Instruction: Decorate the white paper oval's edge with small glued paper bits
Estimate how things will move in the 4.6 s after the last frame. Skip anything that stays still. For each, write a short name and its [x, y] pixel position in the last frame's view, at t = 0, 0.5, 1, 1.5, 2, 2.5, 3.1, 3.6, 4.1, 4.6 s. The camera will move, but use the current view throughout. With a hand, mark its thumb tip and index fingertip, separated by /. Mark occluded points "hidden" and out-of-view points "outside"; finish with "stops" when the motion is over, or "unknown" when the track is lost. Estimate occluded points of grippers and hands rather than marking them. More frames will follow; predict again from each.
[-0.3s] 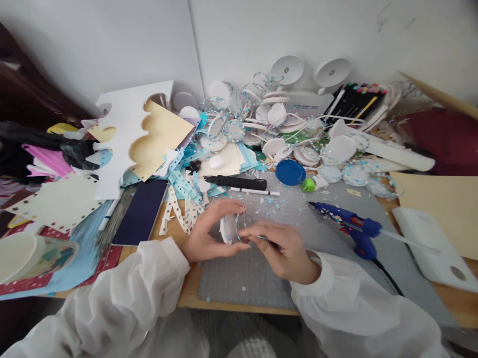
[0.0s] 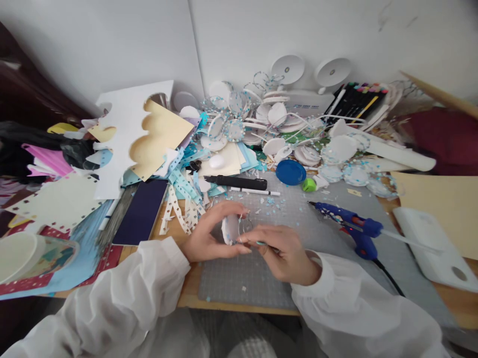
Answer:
white paper oval with decorated edge: [231, 229] [233, 229] [234, 230] [233, 231] [234, 230] [237, 221] [247, 216] [245, 216] [246, 247] [246, 247]
teal tweezers: [261, 244] [264, 245] [264, 244] [262, 245] [260, 244] [298, 211] [286, 214] [293, 212] [290, 215] [291, 191]
left hand: [247, 255]/[249, 214] [246, 262]/[251, 210] [248, 261]/[250, 213] [248, 260]/[248, 213] [248, 258]/[250, 214] [240, 252]/[245, 194] [230, 218]/[241, 188] [236, 208]/[239, 204] [247, 233]/[257, 230] [232, 213]/[243, 207]
right hand: [258, 241]/[239, 246] [259, 244]/[242, 248] [256, 244]/[242, 251] [255, 246]/[241, 251] [250, 246]/[243, 254] [275, 206]/[269, 211] [266, 209]/[265, 219] [275, 199]/[267, 207] [303, 183]/[286, 206] [307, 178]/[285, 186]

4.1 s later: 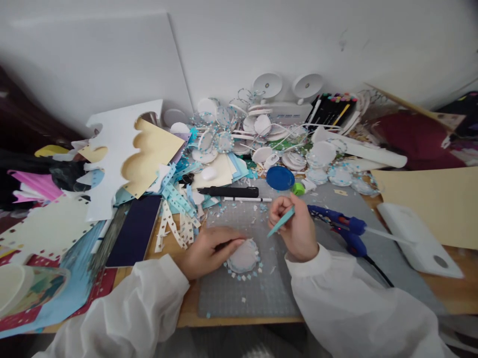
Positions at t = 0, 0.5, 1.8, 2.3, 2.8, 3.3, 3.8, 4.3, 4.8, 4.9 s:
teal tweezers: [282, 222] [280, 198] [270, 207] [256, 226] [272, 199] [282, 212] [271, 219] [279, 211] [288, 206] [285, 208]
left hand: [242, 243]/[252, 239] [226, 224]/[236, 217] [217, 215]/[226, 216] [236, 236]/[243, 223] [225, 217]/[228, 221] [213, 205]/[215, 210] [210, 208]/[212, 207] [219, 214]/[223, 213] [226, 218]/[230, 220] [224, 216]/[226, 221]
right hand: [290, 190]/[277, 212] [293, 185]/[275, 193] [276, 196]/[265, 203] [263, 218]/[249, 220] [282, 191]/[272, 197] [267, 208]/[270, 207] [260, 216]/[261, 212] [264, 207]/[271, 205] [274, 200]/[281, 199] [271, 204]/[278, 200]

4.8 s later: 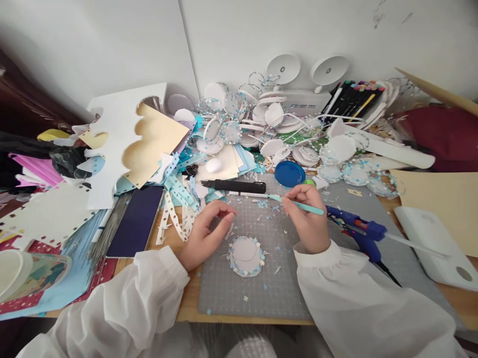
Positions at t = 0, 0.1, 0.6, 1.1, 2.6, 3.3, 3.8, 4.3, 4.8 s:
teal tweezers: [299, 205] [295, 206] [279, 216] [280, 210] [278, 228] [278, 218] [279, 203] [282, 210] [276, 223]
tiny light blue paper bit: hidden hidden hidden [249, 210] [241, 221] [244, 215] [243, 218] [241, 221] [240, 224]
left hand: [231, 214]/[235, 216] [229, 212]/[230, 217] [226, 209]/[224, 223] [233, 213]/[235, 220] [239, 224]/[244, 231] [237, 222]/[241, 232] [236, 216]/[231, 218] [233, 214]/[233, 212] [238, 226]/[243, 224]
right hand: [283, 198]/[292, 197] [280, 201]/[289, 198] [268, 213]/[270, 210] [273, 207]/[282, 209] [268, 222]/[280, 225] [272, 213]/[285, 216] [286, 203]/[297, 208] [279, 206]/[291, 209] [268, 220]/[281, 221]

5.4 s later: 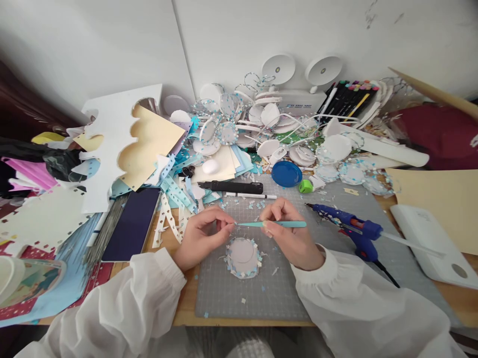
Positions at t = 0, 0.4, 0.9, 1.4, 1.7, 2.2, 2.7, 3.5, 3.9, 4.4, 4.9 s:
teal tweezers: [273, 224] [275, 223] [275, 226] [276, 226] [275, 229] [276, 225] [275, 227] [240, 229] [230, 239] [219, 250] [215, 247]
tiny light blue paper bit: [235, 224] [237, 221] [237, 223] [239, 225] [239, 227] [239, 222] [239, 225] [228, 216] [229, 213] [231, 209] [225, 210]
left hand: [234, 224]/[236, 226] [236, 223]/[235, 226] [238, 224]/[236, 228] [239, 226]/[237, 228] [239, 228]/[238, 230] [240, 226]/[238, 230] [239, 225]/[238, 231] [230, 219]/[230, 242] [229, 220]/[221, 238] [230, 228]/[226, 245] [227, 223]/[222, 241]
right hand: [267, 221]/[279, 222] [266, 220]/[280, 221] [265, 223]/[277, 224] [269, 220]/[281, 222] [267, 224]/[280, 225] [268, 221]/[280, 222] [266, 223]/[279, 224] [251, 240]/[250, 257] [222, 241]/[225, 252] [232, 221]/[223, 209] [322, 143]/[310, 149]

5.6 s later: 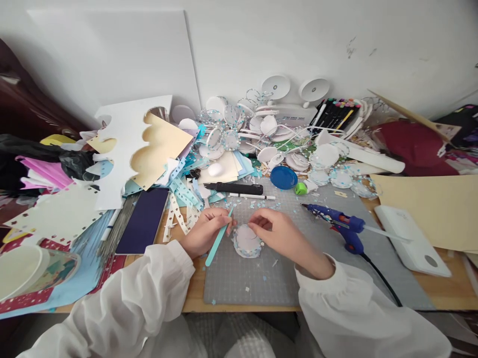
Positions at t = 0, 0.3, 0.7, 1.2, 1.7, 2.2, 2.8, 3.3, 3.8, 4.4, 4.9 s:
white paper oval with decorated edge: [247, 240] [247, 241] [241, 248] stops
teal tweezers: [219, 239] [227, 242] stops
blue hot glue gun: [341, 222] [341, 222] [341, 222] [341, 222] [342, 222] [322, 190] [285, 205] [283, 206] [282, 207] [281, 207] [346, 207]
tiny light blue paper bit: [233, 207] [241, 211] [240, 212] [240, 212] [244, 216] [240, 213] [242, 214] [245, 215] [244, 215] [243, 216] [240, 213]
left hand: [234, 220]/[225, 236] [239, 225]/[231, 241] [242, 227]/[227, 242] [239, 226]/[230, 242] [239, 231]/[232, 246] [238, 227]/[229, 242] [239, 230]/[223, 242] [240, 232]/[223, 242] [240, 232]/[223, 242] [242, 232]/[222, 241] [239, 228]/[228, 243]
right hand: [252, 225]/[250, 226] [253, 225]/[253, 231] [245, 226]/[248, 234] [320, 237]/[307, 224] [336, 238]/[343, 233] [305, 204]/[319, 207] [282, 217]/[290, 220] [282, 218]/[291, 222] [283, 218]/[292, 222] [283, 218]/[291, 222] [329, 212]/[345, 217]

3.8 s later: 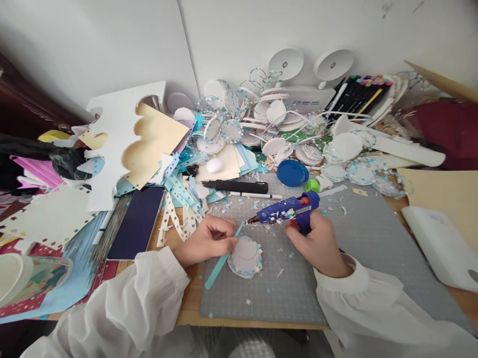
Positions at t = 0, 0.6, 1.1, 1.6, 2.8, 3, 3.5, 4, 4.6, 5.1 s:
teal tweezers: [223, 258] [223, 258] [223, 255] [228, 249] [299, 201] [292, 207] [292, 212] stops
blue hot glue gun: [290, 211] [289, 211] [371, 212] [377, 225] stops
tiny light blue paper bit: [245, 221] [243, 222] [240, 218] [234, 208] [268, 214] [262, 225] [265, 234] [266, 238] stops
left hand: [240, 241]/[220, 252] [241, 241]/[219, 251] [238, 236]/[226, 252] [235, 223]/[233, 242] [253, 300]/[255, 236] [258, 285]/[252, 237] [255, 276]/[258, 243] [253, 270]/[259, 244] stops
right hand: [291, 223]/[302, 228] [290, 222]/[300, 227] [346, 216]/[367, 222] [378, 258]/[405, 267] [289, 204]/[291, 205] [285, 208]/[286, 209] [284, 213]/[285, 216] [283, 218]/[282, 221] stops

